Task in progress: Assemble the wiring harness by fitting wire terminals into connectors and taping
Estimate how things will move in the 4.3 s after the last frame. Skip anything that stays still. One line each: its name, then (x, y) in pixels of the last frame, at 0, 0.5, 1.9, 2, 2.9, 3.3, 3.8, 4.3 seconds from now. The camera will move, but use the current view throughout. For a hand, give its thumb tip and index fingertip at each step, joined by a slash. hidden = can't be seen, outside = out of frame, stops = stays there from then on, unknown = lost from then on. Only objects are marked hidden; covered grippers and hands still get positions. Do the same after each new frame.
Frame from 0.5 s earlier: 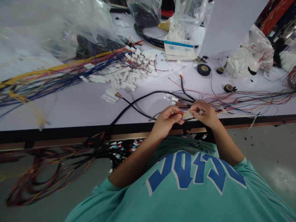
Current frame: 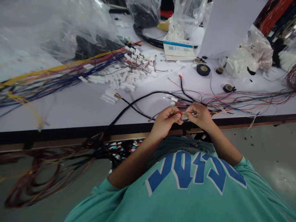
left hand: (184, 115)/(179, 114) (184, 114)/(180, 114) (181, 113)/(176, 109) (181, 113)/(176, 111) (180, 112)/(174, 112) (179, 111)/(176, 109) (181, 117)/(178, 110) (181, 116)/(179, 111)
right hand: (188, 113)/(188, 117) (186, 112)/(187, 116) (181, 113)/(178, 113) (181, 113)/(178, 113) (180, 115)/(177, 114) (181, 114)/(179, 114) stops

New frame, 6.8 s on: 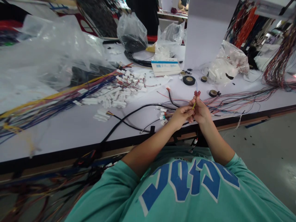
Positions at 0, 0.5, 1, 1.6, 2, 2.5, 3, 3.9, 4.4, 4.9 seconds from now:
yellow harness wires with red connectors: (195, 102) (194, 101) (190, 97) (189, 97) (190, 98) (191, 99) stops
small black tape roll: (213, 93) (213, 93) (212, 93) (205, 92) (195, 111) (195, 113) (197, 111) (196, 112) (197, 110) (196, 108)
right hand: (197, 92)/(193, 98) (195, 93)/(193, 97) (213, 89)/(208, 88) (207, 96)/(206, 96) (200, 113)/(199, 105) (199, 118)/(198, 112) (200, 111)/(202, 111) (189, 107)/(186, 109) (191, 107)/(185, 99) (192, 107)/(186, 96)

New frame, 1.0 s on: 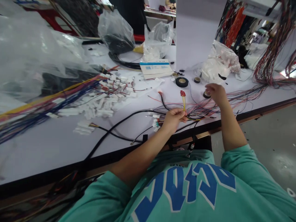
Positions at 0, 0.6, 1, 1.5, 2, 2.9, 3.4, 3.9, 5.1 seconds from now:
small black tape roll: (207, 94) (199, 93) (190, 114) (190, 117) (192, 114) (191, 115) (192, 113) (191, 112) (178, 107)
right hand: (207, 90)/(202, 89) (202, 97)/(201, 97) (196, 117)/(194, 108) (195, 121)/(193, 116) (196, 114)/(198, 114) (184, 110)/(181, 112) (186, 111)/(179, 102) (186, 110)/(180, 99) (182, 110)/(180, 110)

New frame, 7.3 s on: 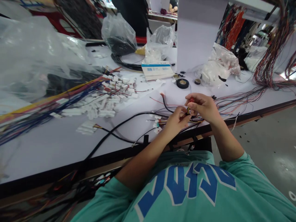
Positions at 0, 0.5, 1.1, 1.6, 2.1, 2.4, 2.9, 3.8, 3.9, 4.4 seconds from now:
yellow harness wires with red connectors: (190, 104) (175, 107) (178, 119) (173, 112) (173, 109) (172, 109) (174, 109) (181, 125) (174, 119) (172, 117)
small black tape roll: (189, 112) hidden hidden (180, 126) (179, 125) (179, 125) (182, 124) (188, 124) (189, 124) (185, 125)
left hand: (191, 118)/(187, 116) (182, 113)/(182, 118) (180, 120)/(182, 121) (180, 116)/(181, 117) (181, 115)/(181, 115) (180, 115)/(180, 116) (181, 115)/(181, 117) (183, 119)/(186, 119) (183, 114)/(185, 116) (183, 119)/(182, 123)
right hand: (186, 104)/(184, 100) (178, 110)/(174, 93) (184, 116)/(177, 117) (181, 120)/(180, 121) (181, 120)/(181, 123) (182, 120)/(182, 123) (183, 117)/(181, 118) (182, 115)/(176, 111) (189, 115)/(182, 109) (186, 134)/(183, 135)

